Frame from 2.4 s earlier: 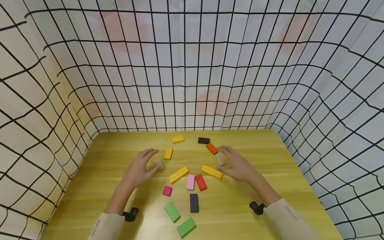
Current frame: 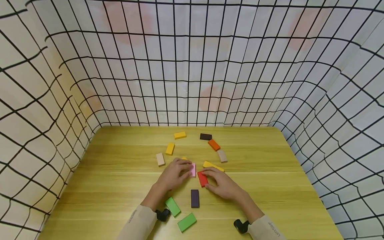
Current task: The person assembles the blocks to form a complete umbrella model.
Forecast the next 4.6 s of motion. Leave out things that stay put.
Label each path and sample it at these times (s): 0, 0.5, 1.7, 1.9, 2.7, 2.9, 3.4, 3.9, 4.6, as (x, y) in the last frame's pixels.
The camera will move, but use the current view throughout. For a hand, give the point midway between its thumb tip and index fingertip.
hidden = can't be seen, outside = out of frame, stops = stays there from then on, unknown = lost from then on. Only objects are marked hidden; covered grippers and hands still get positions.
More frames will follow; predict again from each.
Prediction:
red block: (203, 179) (204, 179) (199, 182) (196, 181) stops
right hand: (205, 178) (206, 179) (201, 183) (199, 182) (198, 180) (198, 180) (198, 180) (197, 175) (197, 177)

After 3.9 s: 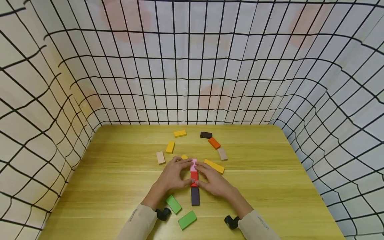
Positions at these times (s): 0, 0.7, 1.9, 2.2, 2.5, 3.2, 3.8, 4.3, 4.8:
right hand: (197, 173) (198, 175) (197, 196) (196, 195) (197, 196) (197, 196) (198, 194) (208, 175) (214, 165)

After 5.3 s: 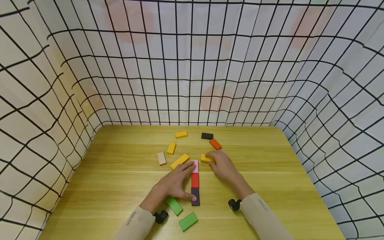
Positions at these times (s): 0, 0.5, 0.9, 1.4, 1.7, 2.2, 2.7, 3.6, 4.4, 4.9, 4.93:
right hand: (210, 159) (204, 157) (203, 158) (203, 158) (203, 159) (200, 169) (199, 174) (199, 174) unknown

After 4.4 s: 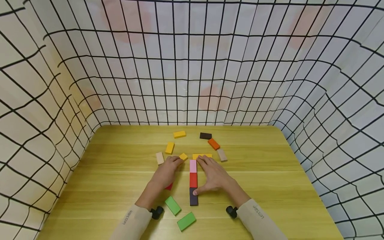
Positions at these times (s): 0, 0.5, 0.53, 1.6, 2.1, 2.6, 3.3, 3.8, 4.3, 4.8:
left hand: (184, 164) (177, 160) (177, 159) (187, 159) (194, 176) (197, 177) stops

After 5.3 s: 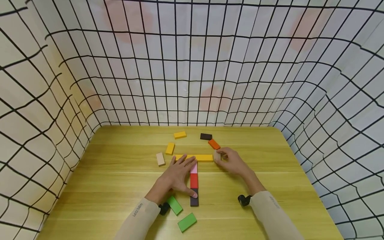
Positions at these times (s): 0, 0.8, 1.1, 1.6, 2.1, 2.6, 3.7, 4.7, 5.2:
right hand: (219, 155) (217, 152) (217, 153) (217, 154) (217, 154) (217, 154) (217, 140) (213, 141) (212, 143)

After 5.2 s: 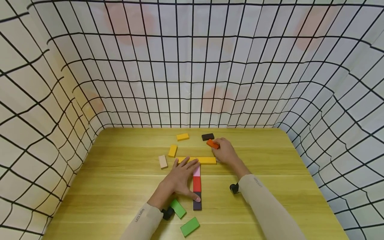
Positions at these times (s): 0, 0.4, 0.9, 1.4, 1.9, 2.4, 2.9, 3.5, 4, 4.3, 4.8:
black block: (208, 137) (208, 137) (208, 137) (208, 137) (207, 137) (205, 136) (199, 138) stops
right hand: (215, 145) (215, 146) (215, 146) (214, 145) (211, 141) (207, 142) (202, 144) (204, 145) stops

